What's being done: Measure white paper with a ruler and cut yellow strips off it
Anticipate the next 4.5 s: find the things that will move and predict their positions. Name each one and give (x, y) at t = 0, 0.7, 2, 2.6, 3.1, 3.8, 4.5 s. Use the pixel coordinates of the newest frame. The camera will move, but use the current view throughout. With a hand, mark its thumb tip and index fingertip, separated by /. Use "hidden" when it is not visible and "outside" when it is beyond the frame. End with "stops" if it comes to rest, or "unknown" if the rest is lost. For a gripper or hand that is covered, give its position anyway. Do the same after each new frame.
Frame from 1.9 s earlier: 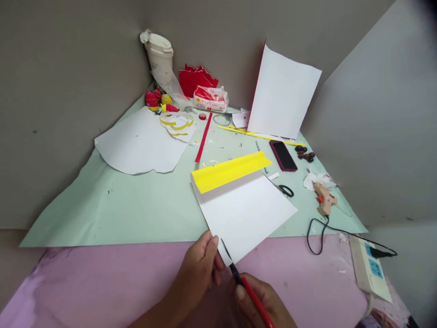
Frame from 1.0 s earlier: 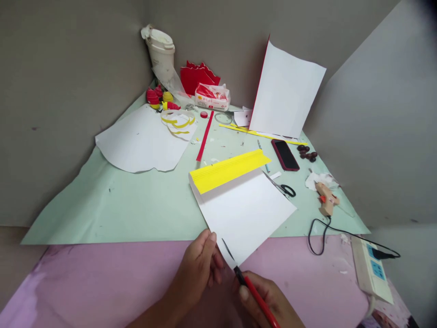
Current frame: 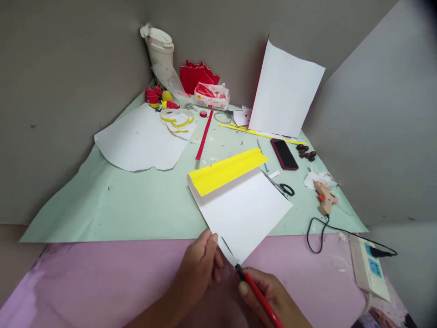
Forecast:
scissors with red and yellow handles: (242, 273) (238, 270) (236, 265) stops
left hand: (220, 234)/(219, 257) (208, 210)/(207, 213) (214, 234)/(211, 213) (216, 236)/(213, 214) (216, 236)/(212, 214) (215, 237)/(213, 216) (216, 233)/(212, 225)
right hand: (237, 288)/(239, 300) (238, 280)/(242, 297) (235, 275)/(241, 293) stops

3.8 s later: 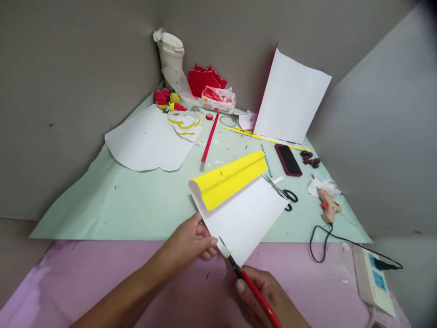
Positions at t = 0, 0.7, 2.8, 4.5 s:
scissors with red and yellow handles: (240, 272) (241, 270) (284, 273) hidden
left hand: (218, 240)/(216, 219) (219, 237)/(215, 228) (222, 240)/(219, 230) (218, 235)/(211, 240)
right hand: (237, 281)/(242, 299) (238, 280)/(242, 297) (310, 305)/(270, 284) unknown

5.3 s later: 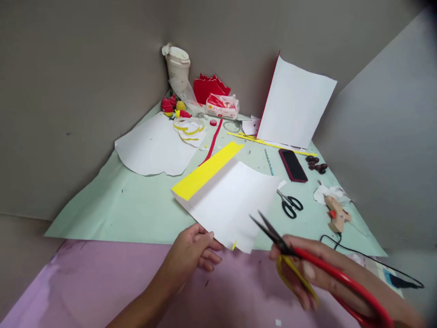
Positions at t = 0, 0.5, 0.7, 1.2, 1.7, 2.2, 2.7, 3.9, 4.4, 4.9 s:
yellow and white corrugated paper sheet: (227, 197) (221, 185) (223, 181) (221, 180) (220, 180) (220, 183) stops
scissors with red and yellow handles: (285, 249) (237, 229) (236, 233) (239, 239) (231, 237) (229, 239) stops
left hand: (218, 232)/(214, 237) (216, 218)/(208, 223) (212, 208)/(208, 215) (210, 207)/(208, 212) (211, 209)/(209, 212) (211, 210)/(210, 214) stops
right hand: (295, 268)/(270, 256) (252, 241)/(235, 229) (255, 243)/(234, 234) (257, 245)/(243, 255) (245, 249)/(228, 250) (241, 250)/(226, 251) (238, 253)/(221, 246) (236, 251)/(225, 253) (235, 252)/(227, 256) (234, 251)/(227, 256)

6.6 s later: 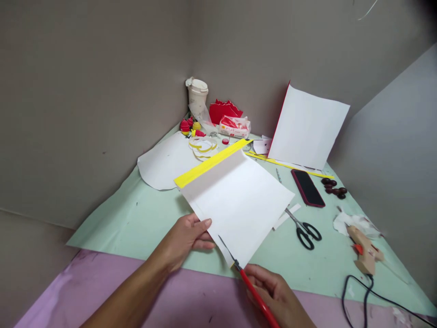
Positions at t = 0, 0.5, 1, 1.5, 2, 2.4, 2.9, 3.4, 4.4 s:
yellow and white corrugated paper sheet: (234, 196) (244, 198) (249, 198) (248, 197) (241, 194) (243, 194) stops
right hand: (241, 282)/(238, 291) (244, 281)/(239, 289) (243, 284)/(243, 293) (241, 289)/(243, 278) (246, 281)/(236, 262) (247, 282)/(238, 266) stops

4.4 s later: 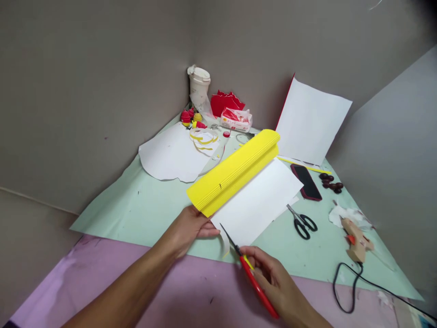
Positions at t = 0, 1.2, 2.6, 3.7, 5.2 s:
yellow and white corrugated paper sheet: (246, 186) (246, 185) (249, 185) (236, 196) (245, 187)
left hand: (223, 210)/(224, 207) (224, 212)/(224, 208) (224, 209)/(225, 208) (209, 196)/(214, 198) (212, 202)/(216, 201)
right hand: (245, 263)/(236, 255) (244, 264)/(237, 258) (243, 262)/(237, 259) (245, 263)/(236, 263) (247, 275)/(244, 264)

